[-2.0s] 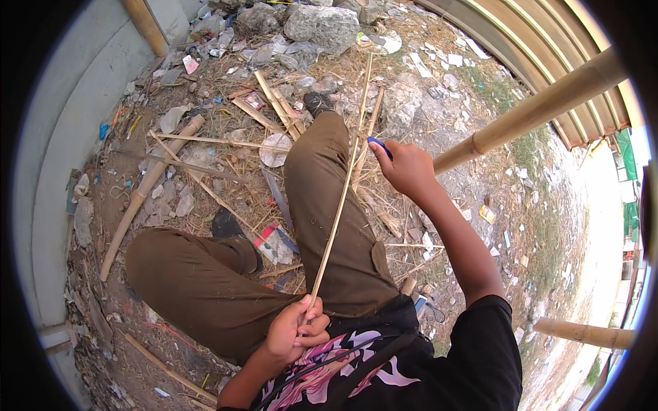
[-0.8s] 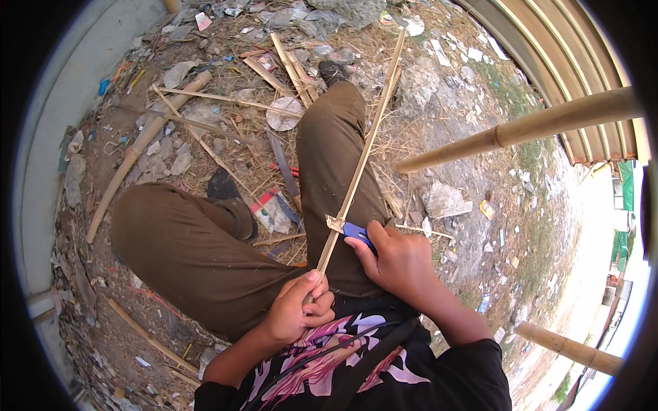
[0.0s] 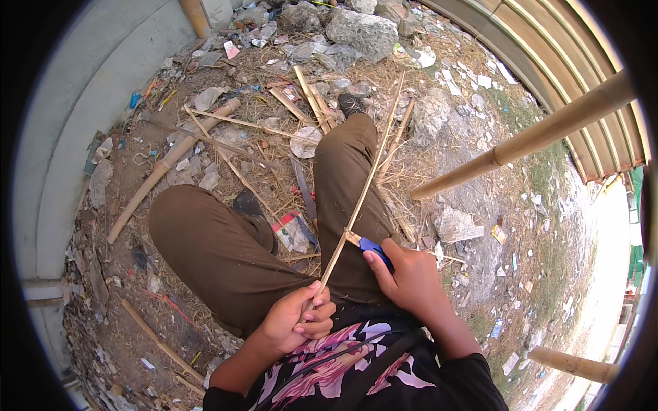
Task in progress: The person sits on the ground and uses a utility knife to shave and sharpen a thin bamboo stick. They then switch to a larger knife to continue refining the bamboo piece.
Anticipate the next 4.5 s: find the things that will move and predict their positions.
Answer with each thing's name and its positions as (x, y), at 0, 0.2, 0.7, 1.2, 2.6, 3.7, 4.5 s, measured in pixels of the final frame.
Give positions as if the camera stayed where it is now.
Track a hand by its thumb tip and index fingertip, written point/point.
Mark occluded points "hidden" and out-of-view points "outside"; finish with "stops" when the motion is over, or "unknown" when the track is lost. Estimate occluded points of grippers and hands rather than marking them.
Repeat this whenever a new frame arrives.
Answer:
thin bamboo stick: (363, 195) (372, 208) (386, 208) (388, 198) (414, 101) (392, 135) (384, 186)
blue utility knife: (370, 248) (355, 288) (389, 210) (366, 244) (407, 180) (363, 239) (354, 254)
left hand: (316, 282)/(314, 305) (317, 295)/(315, 316) (323, 290)/(317, 309) (325, 280)/(321, 300) (327, 302)/(325, 323) (328, 272)/(331, 296) (325, 281)/(323, 298)
right hand: (369, 256)/(389, 261) (355, 296)/(377, 296) (385, 221)/(398, 230) (367, 256)/(380, 258) (406, 196)/(428, 195) (361, 257)/(382, 252) (356, 265)/(373, 262)

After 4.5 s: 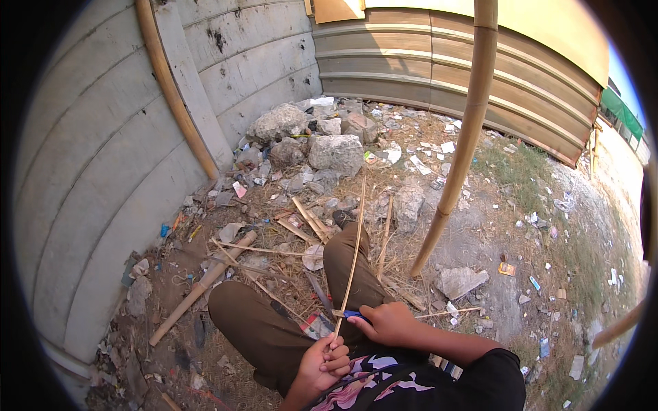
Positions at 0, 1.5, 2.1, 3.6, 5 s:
thin bamboo stick: (355, 259) (343, 278) (350, 262) (348, 268) (346, 277)
blue utility knife: (352, 314) (358, 242) (355, 305) (350, 306) (350, 309)
left hand: (331, 335)/(331, 347) (320, 351)/(319, 367) (329, 328)/(327, 338) (328, 338)/(328, 352) (319, 347)/(318, 360)
right hand: (353, 320)/(371, 319) (359, 243)/(370, 254) (357, 311)/(373, 316) stops

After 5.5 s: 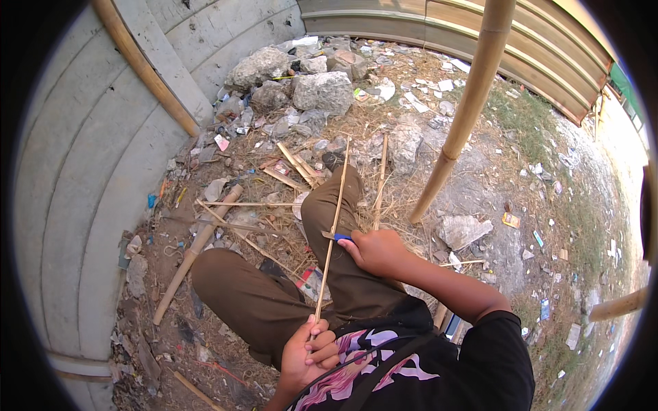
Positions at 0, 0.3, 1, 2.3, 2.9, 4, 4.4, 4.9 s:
blue utility knife: (341, 238) (352, 213) (343, 189) (345, 224) (352, 206) (357, 211) (357, 186) (353, 265)
left hand: (312, 318)/(311, 334) (316, 321)/(316, 339) (315, 324)/(315, 343) (319, 319)/(323, 336) (317, 328)/(321, 346) (316, 329)/(318, 348) (316, 328)/(319, 346) (321, 329)/(326, 347)
right hand: (344, 243)/(364, 247) (351, 218)/(368, 225) (344, 189)/(358, 203) (346, 229)/(364, 232) (353, 212)/(370, 214) (360, 216)/(372, 223) (358, 191)/(371, 203) (353, 274)/(377, 275)

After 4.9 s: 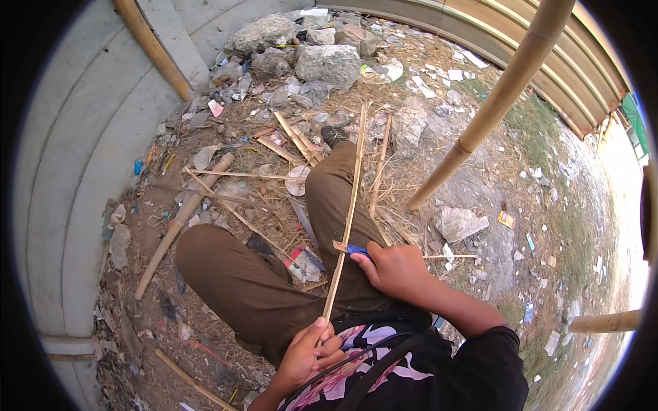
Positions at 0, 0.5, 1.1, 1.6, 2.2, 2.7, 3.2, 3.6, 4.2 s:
thin bamboo stick: (350, 218) (349, 224) (344, 218) (340, 219) (336, 223) (341, 225) (355, 229) (353, 231) (349, 234)
blue utility knife: (356, 251) (373, 197) (363, 230) (346, 238) (350, 188) (356, 193) (373, 195) (369, 205) (358, 194)
left hand: (319, 319)/(325, 340) (318, 323)/(324, 344) (309, 320)/(313, 341) (304, 316)/(302, 336) (305, 319)/(308, 340) (306, 328)/(309, 348) (308, 331)/(309, 352) stops
right hand: (356, 261)/(379, 263) (369, 204)/(387, 215) (362, 236)/(383, 242) (351, 241)/(371, 244) (351, 194)/(367, 202) (357, 199)/(370, 206) (375, 198)/(378, 213) (373, 212)/(382, 220) (362, 200)/(370, 210)

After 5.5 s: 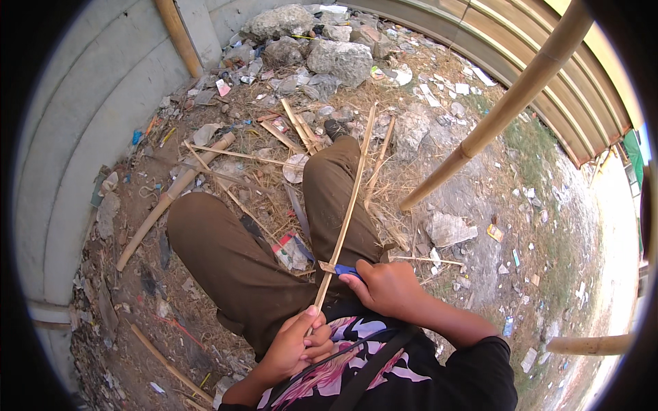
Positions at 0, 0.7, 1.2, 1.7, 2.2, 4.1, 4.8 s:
thin bamboo stick: (350, 211) (346, 213) (344, 215) (343, 211) (340, 212) (338, 218) (339, 225)
blue utility knife: (345, 271) (358, 219) (354, 222) (369, 186) (358, 197) (338, 278) (341, 288)
left hand: (312, 307)/(316, 327) (308, 307)/(311, 328) (303, 311)/(305, 332) (297, 316)/(300, 336) (297, 310)/(298, 332) (306, 306)/(311, 328) (309, 311)/(313, 328)
right hand: (345, 279)/(370, 280) (356, 228)/(378, 233) (354, 231)/(375, 235) (370, 188)/(381, 203) (357, 202)/(372, 209) (339, 286)/(363, 285) (346, 293)/(367, 296)

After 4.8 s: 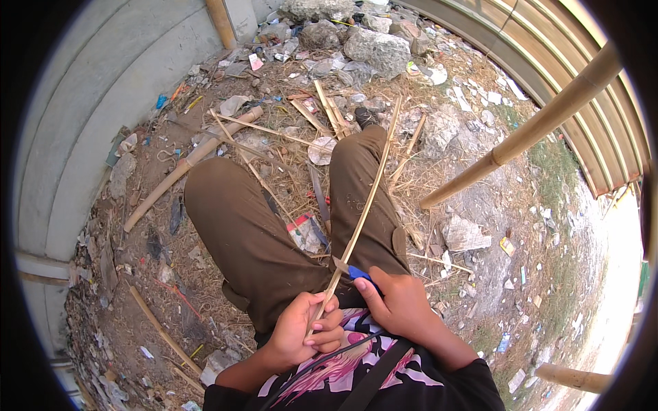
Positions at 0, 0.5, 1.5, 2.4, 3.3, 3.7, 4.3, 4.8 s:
thin bamboo stick: (366, 210) (365, 211) (367, 210) (361, 211) (357, 217) (349, 222) (352, 243) (361, 234)
blue utility knife: (358, 274) (356, 278) (356, 280) (369, 221) (378, 191) (371, 186) (369, 221) (373, 235)
left hand: (322, 294)/(324, 312) (322, 299)/(324, 317) (325, 295)/(326, 315) (314, 297)/(311, 313) (309, 293)/(305, 309) (302, 299)/(298, 314) (300, 319)/(300, 336) (318, 307)/(322, 332)
right hand: (362, 280)/(382, 287) (353, 290)/(379, 293) (356, 285)/(385, 288) (363, 240)/(387, 247) (377, 197)/(391, 211) (378, 189)/(389, 207) (369, 231)/(387, 237) (367, 252)/(388, 262)

